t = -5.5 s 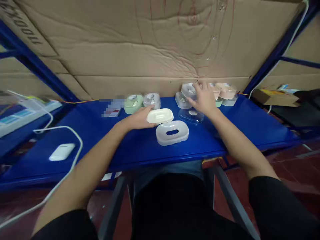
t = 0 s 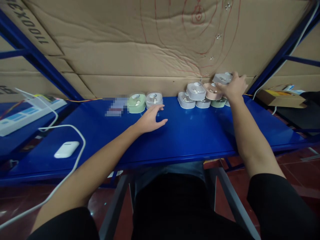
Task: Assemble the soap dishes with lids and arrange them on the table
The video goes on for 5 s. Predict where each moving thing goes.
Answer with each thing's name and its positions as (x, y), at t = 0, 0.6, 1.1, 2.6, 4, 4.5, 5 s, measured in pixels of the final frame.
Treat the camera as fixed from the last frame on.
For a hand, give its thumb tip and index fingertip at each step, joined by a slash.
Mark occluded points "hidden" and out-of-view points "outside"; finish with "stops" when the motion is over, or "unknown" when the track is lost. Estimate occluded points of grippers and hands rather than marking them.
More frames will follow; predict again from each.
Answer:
gray slotted soap dish body: (154, 101) (157, 102) (172, 120) (170, 121) (180, 111) (178, 124) (178, 123)
clear soap dish lid: (154, 97) (157, 97) (173, 115) (170, 117) (181, 107) (178, 119) (204, 110)
cream soap dish tray: hidden hidden hidden hidden (167, 119) (161, 110) (162, 111)
left hand: (166, 120)/(166, 106) (167, 108)/(163, 100) (170, 128)/(173, 115) (169, 132)/(167, 106) (164, 126)/(162, 104) (160, 120)/(153, 103) (165, 118)/(162, 102)
right hand: (217, 85)/(230, 75) (187, 94)/(189, 85) (172, 131)/(166, 107) (170, 131)/(166, 110) (180, 122)/(175, 99) (180, 134)/(172, 110) (202, 121)/(198, 103)

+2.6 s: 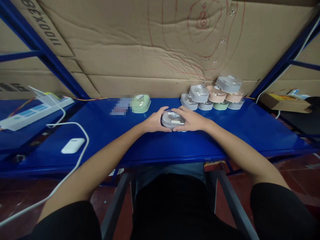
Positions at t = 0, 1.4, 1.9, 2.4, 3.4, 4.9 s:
gray slotted soap dish body: (173, 122) (182, 112) (180, 125) (180, 124) (180, 124) (178, 128)
clear soap dish lid: (173, 118) (183, 108) (181, 120) (206, 112) (203, 119) (179, 123)
cream soap dish tray: hidden (169, 120) (163, 111) (165, 111) (163, 111) (168, 113)
left hand: (171, 132)/(170, 107) (166, 127)/(165, 105) (162, 121)/(156, 104) (168, 118)/(165, 103) (162, 119)/(160, 106) (166, 122)/(164, 111)
right hand: (172, 132)/(169, 111) (183, 123)/(178, 101) (182, 135)/(175, 111) (204, 122)/(201, 105) (204, 129)/(200, 114) (182, 134)/(172, 117)

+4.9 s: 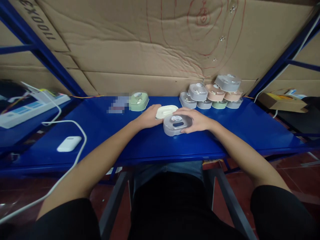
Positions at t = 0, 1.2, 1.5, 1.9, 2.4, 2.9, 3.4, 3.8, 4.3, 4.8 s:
gray slotted soap dish body: (177, 127) (177, 122) (180, 123) (209, 80) (205, 82) (210, 84) stops
clear soap dish lid: (178, 121) (177, 118) (180, 119) (210, 76) (206, 77) (210, 78) stops
green slotted soap dish body: (138, 103) (138, 103) (138, 103) (138, 103) (142, 101) (146, 103) (167, 121) (171, 121) (167, 115) (169, 119)
clear soap dish lid: (138, 97) (138, 97) (138, 97) (138, 97) (142, 96) (145, 97) (167, 116) (172, 116) (193, 111) (195, 118)
left hand: (165, 120)/(163, 110) (174, 132)/(174, 110) (173, 132)/(173, 111) (170, 125)/(169, 109) (152, 107)/(147, 97) (151, 107)/(147, 99) (164, 124)/(164, 106) (169, 132)/(169, 106) (164, 126)/(162, 104) (165, 129)/(166, 105)
right hand: (180, 133)/(170, 115) (178, 133)/(172, 110) (183, 134)/(175, 110) (201, 92)/(212, 71) (197, 80)/(207, 76) (188, 91)/(188, 81) (169, 130)/(166, 104) (173, 131)/(169, 111) (192, 120)/(189, 106) (184, 127)/(182, 107)

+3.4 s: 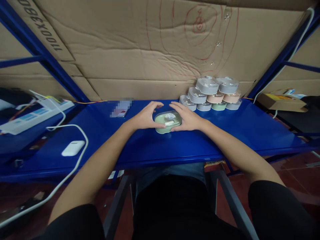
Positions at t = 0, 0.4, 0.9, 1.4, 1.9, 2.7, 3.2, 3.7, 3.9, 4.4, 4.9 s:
green slotted soap dish body: (167, 124) (172, 123) (167, 118) (170, 121) (171, 121) (176, 131) (176, 131) (171, 132) (171, 132) (170, 134) (178, 121)
clear soap dish lid: (168, 119) (172, 119) (193, 114) (195, 120) (203, 120) (194, 120) (191, 110) (172, 126) (171, 126) (171, 128) (180, 116)
cream soap dish tray: hidden hidden hidden hidden hidden (162, 112) (161, 112) (161, 111) (161, 111) (162, 111) (176, 130)
left hand: (165, 127)/(165, 109) (170, 135)/(170, 109) (165, 128)/(162, 107) (166, 132)/(167, 108) (168, 133)/(169, 108) (161, 122)/(155, 103) (161, 121)/(154, 103) (161, 121)/(154, 104) (161, 121)/(155, 104) (161, 121)/(154, 104) (174, 137)/(173, 110)
right hand: (170, 132)/(166, 107) (173, 133)/(169, 114) (192, 122)/(189, 109) (184, 130)/(182, 109) (170, 131)/(169, 115) (188, 133)/(183, 113) (187, 125)/(185, 106) (170, 138)/(167, 119) (169, 139)/(166, 120) (171, 144)/(164, 121) (178, 131)/(176, 106)

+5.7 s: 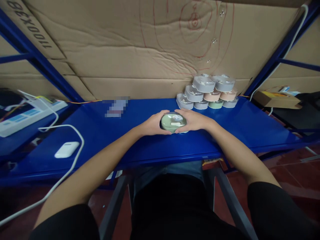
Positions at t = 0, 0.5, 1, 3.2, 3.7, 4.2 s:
gray slotted soap dish body: (224, 85) (224, 85) (224, 85) hidden (203, 86) (183, 87)
clear soap dish lid: (225, 80) (225, 80) (225, 80) hidden (205, 81) (184, 82)
gray slotted soap dish body: (204, 85) (204, 85) (204, 85) hidden (182, 87) (161, 87)
clear soap dish lid: (204, 80) (204, 80) (204, 80) hidden (181, 81) (160, 81)
green slotted soap dish body: (173, 124) (171, 120) (169, 119) hidden (195, 74) (172, 75)
clear soap dish lid: (174, 120) (172, 116) (170, 115) hidden (195, 68) (172, 68)
gray lidded soap dish: (184, 101) (184, 101) (184, 101) hidden (165, 103) (147, 104)
gray lidded soap dish: (201, 105) (201, 105) (201, 105) hidden (182, 106) (164, 108)
green lidded soap dish: (215, 105) (215, 105) (215, 105) hidden (197, 105) (180, 107)
gray lidded soap dish: (230, 103) (230, 103) (230, 103) hidden (212, 104) (195, 106)
gray lidded soap dish: (194, 94) (194, 94) (194, 94) hidden (173, 95) (154, 97)
peach lidded soap dish: (211, 96) (211, 96) (211, 96) hidden (191, 97) (172, 98)
peach lidded soap dish: (229, 95) (229, 95) (229, 95) hidden (209, 96) (190, 97)
left hand: (172, 135)/(172, 112) (164, 126)/(164, 110) (160, 117)/(159, 108) (160, 117)/(159, 113) (158, 115)/(153, 104) (147, 111)/(144, 101)
right hand: (174, 134)/(172, 115) (172, 134)/(173, 111) (170, 130)/(168, 110) unknown

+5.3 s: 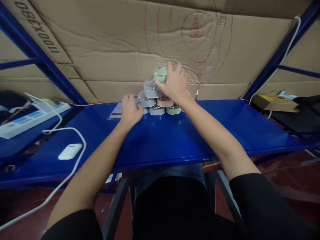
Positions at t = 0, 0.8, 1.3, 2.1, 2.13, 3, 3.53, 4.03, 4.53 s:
gray slotted soap dish body: hidden (175, 90) (175, 90) (175, 90) (175, 90) (175, 90) (175, 90) (173, 88) (177, 82)
clear soap dish lid: hidden hidden (175, 84) (175, 84) (175, 84) (175, 84) (175, 84) (173, 83) (178, 78)
green slotted soap dish body: (162, 75) (170, 93) (175, 126) (168, 123) (168, 123) (176, 120) (180, 134) stops
clear soap dish lid: (162, 71) (172, 87) (176, 122) (199, 118) (199, 118) (205, 118) stops
cream soap dish tray: hidden hidden hidden hidden hidden (171, 130) (163, 120) stops
left hand: (141, 108)/(139, 98) (153, 106)/(150, 96) (174, 136)/(171, 114) (167, 134)/(166, 115) (167, 134)/(166, 115) (169, 135)/(169, 111) (160, 130)/(160, 118) (160, 129)/(160, 118) (161, 127)/(159, 114)
right hand: (151, 73)/(167, 64) (172, 101)/(175, 80) (179, 136)/(173, 116) (203, 126)/(197, 113) (203, 127)/(197, 113) (177, 131)/(174, 111) (185, 146)/(174, 125) (165, 90)/(177, 79) (173, 87)/(179, 75)

